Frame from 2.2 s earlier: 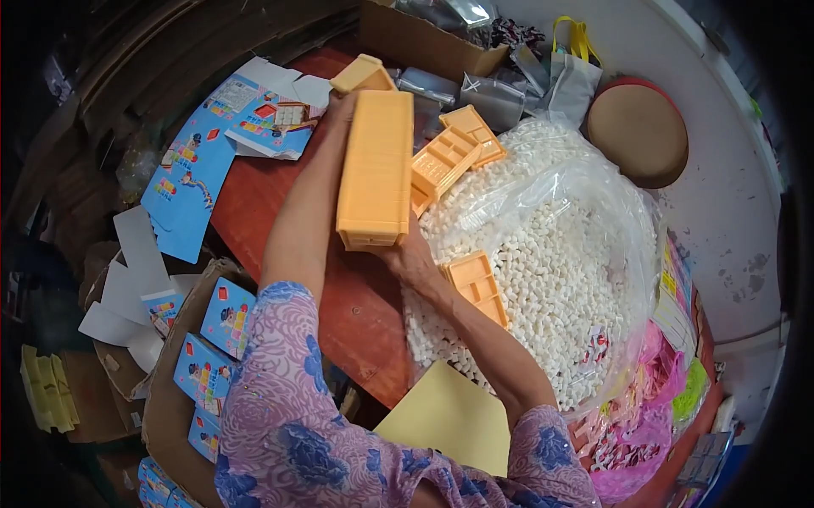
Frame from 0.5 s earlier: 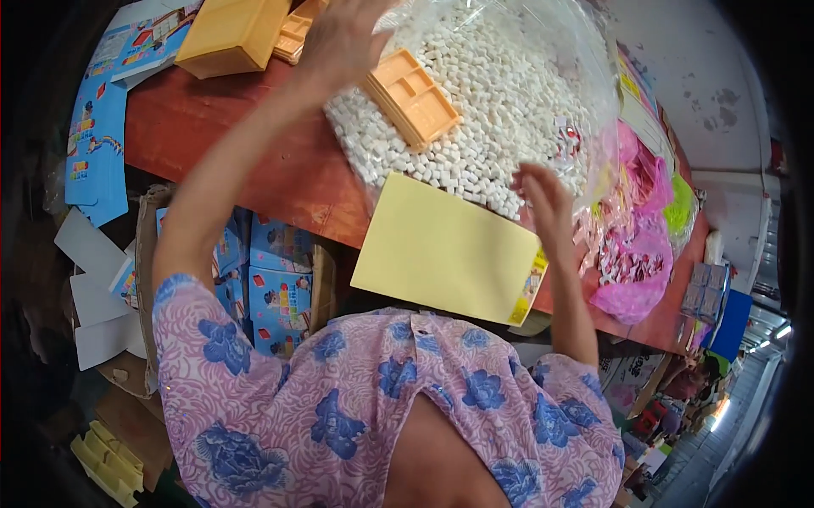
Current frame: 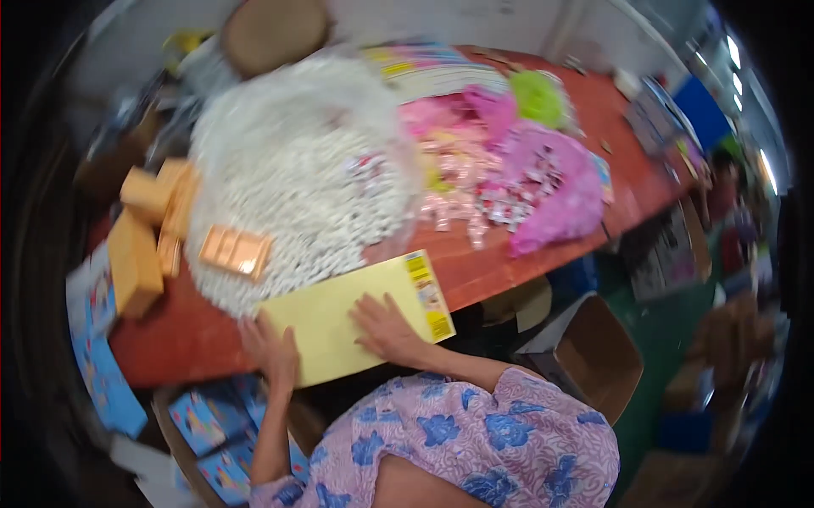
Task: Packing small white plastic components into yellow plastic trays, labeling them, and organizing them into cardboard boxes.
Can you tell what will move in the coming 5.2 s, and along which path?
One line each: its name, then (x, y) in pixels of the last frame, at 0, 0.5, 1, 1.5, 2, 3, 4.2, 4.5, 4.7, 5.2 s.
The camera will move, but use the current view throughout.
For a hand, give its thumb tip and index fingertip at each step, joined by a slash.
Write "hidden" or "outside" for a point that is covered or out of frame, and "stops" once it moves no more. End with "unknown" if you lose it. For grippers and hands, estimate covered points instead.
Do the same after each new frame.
yellow plastic compartment tray: (235, 249) (235, 249) (235, 249) (235, 249) (235, 249) (235, 249) (228, 250) (231, 248) (225, 232) (253, 243)
yellow sticker backing sheet: (354, 320) (338, 314) (354, 321) (354, 321) (354, 321) (354, 321) (353, 329) stops
yellow printed label sticker: (429, 296) (414, 288) (430, 298) (430, 298) (430, 298) (430, 298) (423, 325) (419, 305) stops
left hand: (290, 334)/(262, 316) (254, 331)/(230, 317) (303, 329)/(287, 316) (374, 266)/(364, 257) (304, 363)/(302, 367) (299, 398)/(301, 397) (361, 310)/(348, 288) (345, 304)/(333, 283) (311, 289)/(298, 272) (255, 237)/(253, 236)
right hand: (364, 343)/(356, 314) (388, 339)/(388, 316) (485, 335)/(485, 329) (446, 390)/(445, 389) (488, 404)/(487, 403) (487, 318)/(489, 319) (248, 273)/(254, 275) (249, 268)/(254, 269) (263, 247)/(269, 243) (316, 235)/(307, 210)

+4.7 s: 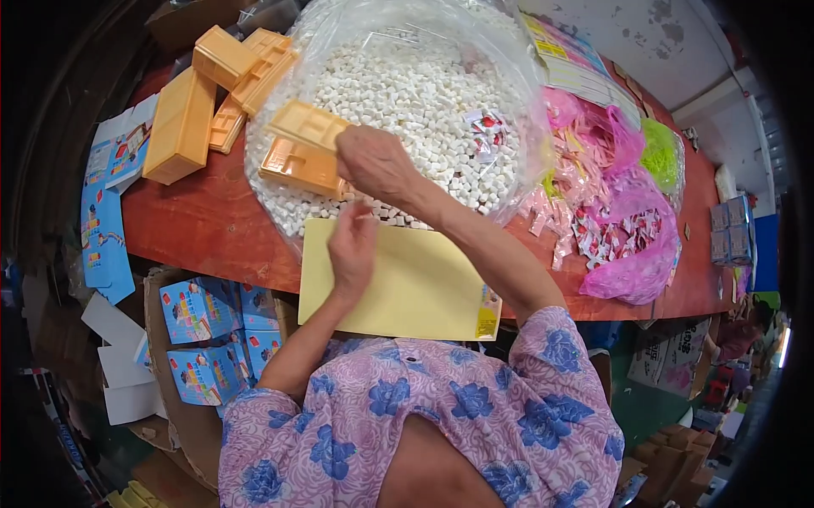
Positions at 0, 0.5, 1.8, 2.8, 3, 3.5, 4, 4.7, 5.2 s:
yellow plastic compartment tray: (313, 128) (336, 151) (357, 130) (400, 158) (408, 161) (424, 165) (416, 172) (407, 174) (402, 166)
handful of small white plastic pieces: hidden hidden (374, 133) (408, 172) (418, 176) (427, 185) (420, 193) (414, 192) (408, 186)
small pink sachet: hidden hidden hidden hidden hidden (429, 131) (414, 142) (404, 143) (400, 135)
left hand: (381, 227)/(375, 203) (342, 146)/(337, 142) (347, 122)/(364, 117) (391, 148)/(395, 138) (400, 152)/(402, 140) (421, 157)/(425, 142) (404, 165)/(410, 149) (397, 167)/(404, 152) (393, 156)/(401, 143)
right hand: (348, 161)/(356, 159) (404, 170)/(407, 142) (514, 179)/(519, 183) (542, 185)/(547, 184) (555, 188)/(560, 189) (440, 131)/(443, 128) (443, 138)/(442, 129) (510, 129)/(515, 133) (514, 118)/(512, 119)

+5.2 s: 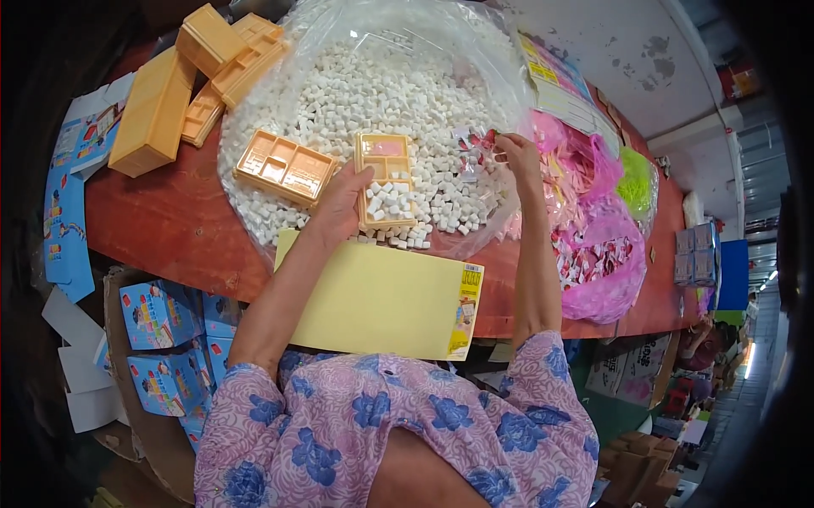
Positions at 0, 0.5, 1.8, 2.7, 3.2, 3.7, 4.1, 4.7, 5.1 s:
yellow plastic compartment tray: (385, 180) (396, 186) (396, 179) (388, 187) (363, 215) (365, 242) (393, 238) stops
yellow sticker backing sheet: (376, 297) (376, 297) (376, 297) (376, 297) (376, 297) (376, 297) (376, 297) (373, 307) (390, 311)
yellow printed label sticker: (466, 311) (466, 311) (466, 311) (466, 311) (466, 311) (466, 311) (462, 316) (462, 337) (543, 346)
handful of small white plastic pieces: (389, 202) (399, 209) (404, 198) (394, 213) (369, 238) (370, 264) (398, 260) (395, 259) (393, 255)
small red and white sachet: (490, 140) (426, 132) (387, 146) (383, 155) (356, 178) (361, 208) (388, 205) (383, 204) (382, 201)
left hand: (378, 169)/(386, 156) (388, 176)/(394, 160) (368, 155)/(398, 151) (386, 188)/(399, 174) (351, 212)/(358, 194) (360, 239)/(368, 223) (392, 236)/(398, 219) (382, 235)/(388, 218) (383, 233)/(387, 216)
right hand: (501, 140)/(498, 141) (441, 141)/(440, 138) (440, 174)/(437, 180) (413, 192)/(413, 172) (496, 240)/(496, 229) (472, 273)/(478, 265) (468, 276)/(465, 263) (487, 319)/(489, 312) (610, 344)/(609, 345)

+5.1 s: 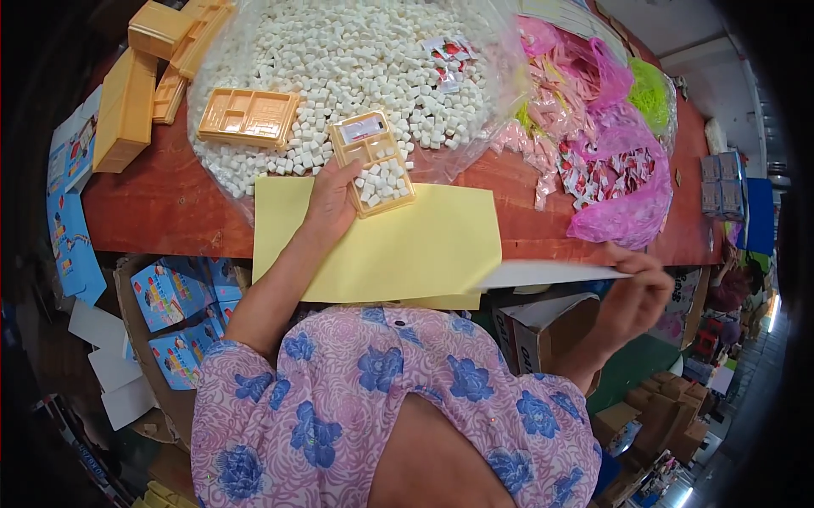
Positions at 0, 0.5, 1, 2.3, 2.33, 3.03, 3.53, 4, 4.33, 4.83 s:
yellow plastic compartment tray: (371, 163) (394, 156) (392, 160) (419, 164) (420, 164) (405, 143) (409, 222) (417, 200) (354, 180) (161, 191)
yellow printed label sticker: (553, 273) (403, 186) (395, 156) (404, 157) (404, 157) (419, 154) (376, 214) (386, 208) (346, 185) (161, 190)
handful of small white plastic pieces: (380, 183) (392, 186) (404, 190) (414, 190) (415, 191) hidden hidden hidden (362, 220) (172, 215)
small red and white sachet: (361, 128) (384, 123) (380, 123) (429, 127) (429, 127) (401, 117) (381, 133) (364, 148) (352, 158) (146, 168)
left hand: (364, 161)/(368, 143) (388, 157)/(394, 131) (382, 156)/(392, 142) (373, 154)/(358, 138) (389, 159)/(368, 142) (399, 166)/(406, 147) (381, 210)/(390, 195) (378, 214)/(385, 200) (359, 197)/(354, 185) (185, 184)/(193, 176)
right hand: (635, 272)/(634, 274) (500, 123)/(503, 114) (463, 115)/(470, 107) (444, 149)/(461, 124) (445, 151)/(464, 124) (458, 143)/(504, 116) (415, 230)/(404, 204) (417, 222)/(410, 196) (378, 187)/(373, 160) (289, 150)/(289, 96)

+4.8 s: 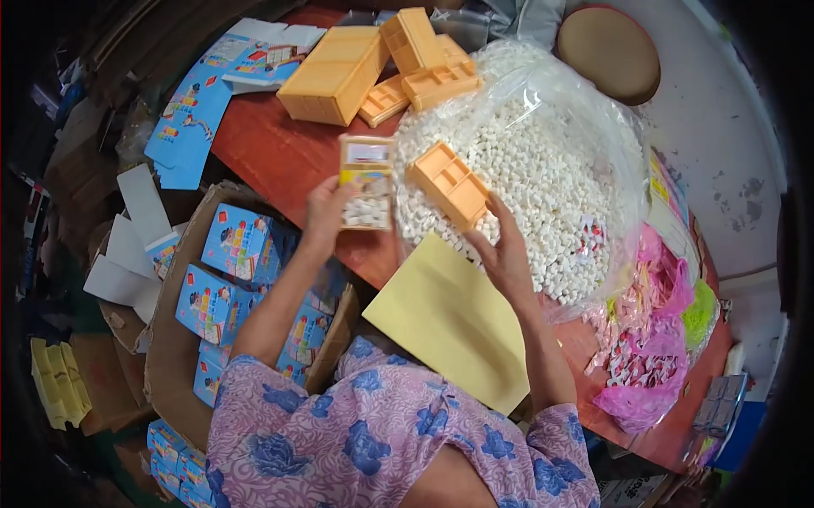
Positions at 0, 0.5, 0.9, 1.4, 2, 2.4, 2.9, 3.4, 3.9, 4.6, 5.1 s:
tall stack of yellow plastic trays: (333, 75) (333, 75) (333, 75) (370, 46) (359, 50) stops
short stack of yellow plastic trays: (449, 185) (445, 180) (449, 182) (460, 185) (478, 149) (455, 41) hidden hidden hidden (464, 46) (464, 46)
yellow plastic compartment tray: (366, 183) (346, 174) stops
yellow sticker backing sheet: (453, 321) (453, 321) (453, 321) (453, 321) (453, 321) (453, 321) (453, 321) (461, 322) (478, 379) (513, 474) hidden
yellow printed label sticker: (365, 182) (346, 167) stops
handful of small white plastic pieces: (365, 211) (347, 192) stops
small red and white sachet: (366, 152) (349, 150) stops
left hand: (359, 186)/(366, 185) (347, 165)/(333, 160) (296, 103)/(287, 115) (364, 60)/(355, 62) (332, 84)/(314, 93) (351, 58)/(334, 45) (309, 139)/(298, 133) (377, 316)/(373, 304) (403, 379)/(415, 379) (459, 361)/(467, 357) (447, 357)/(450, 347)
right hand: (469, 235)/(493, 196) (453, 220)/(474, 165) (458, 218)/(473, 167) (467, 217)/(476, 166) (474, 178)/(489, 126) (433, 108)/(442, 72) (399, 182)/(398, 166) (491, 314)/(509, 276) (545, 356)/(572, 333) (530, 492)/(528, 490) (572, 414)/(569, 409)

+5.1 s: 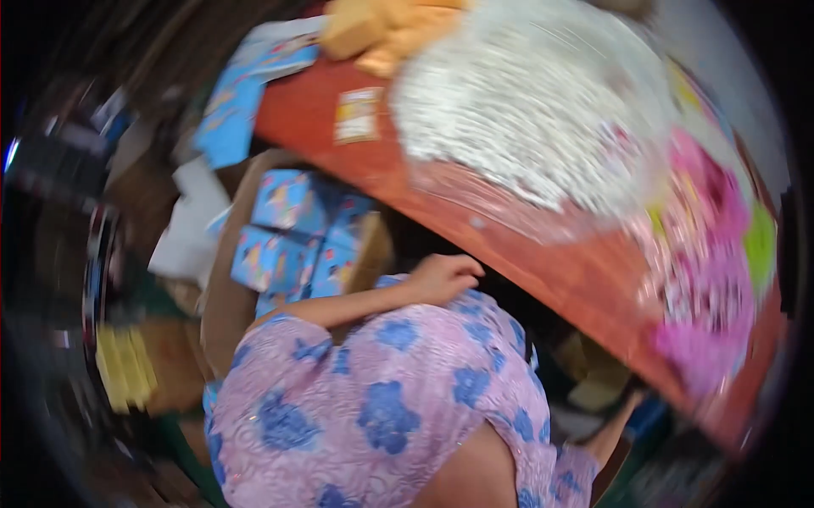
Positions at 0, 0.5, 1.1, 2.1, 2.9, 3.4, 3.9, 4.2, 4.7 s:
open blue carton with white lid: (210, 216) (210, 216) (219, 244) (139, 193) (250, 110) (267, 98) (269, 96) (273, 94) (277, 87)
left hand: (472, 282)/(477, 273) (274, 210)/(272, 205) (237, 232)/(233, 222) (153, 227)/(151, 221) (231, 141)/(229, 142) (235, 124)/(237, 124) (244, 123)/(250, 107) (243, 121)/(256, 99) (264, 109)/(271, 89)
right hand: (641, 364)/(638, 358) (582, 305)/(582, 299) (407, 216)/(392, 202) (399, 221)/(387, 205) (389, 220)/(378, 206) (388, 220)/(378, 208) (382, 223)/(372, 210) (411, 227)/(401, 211) (407, 202)/(400, 187)

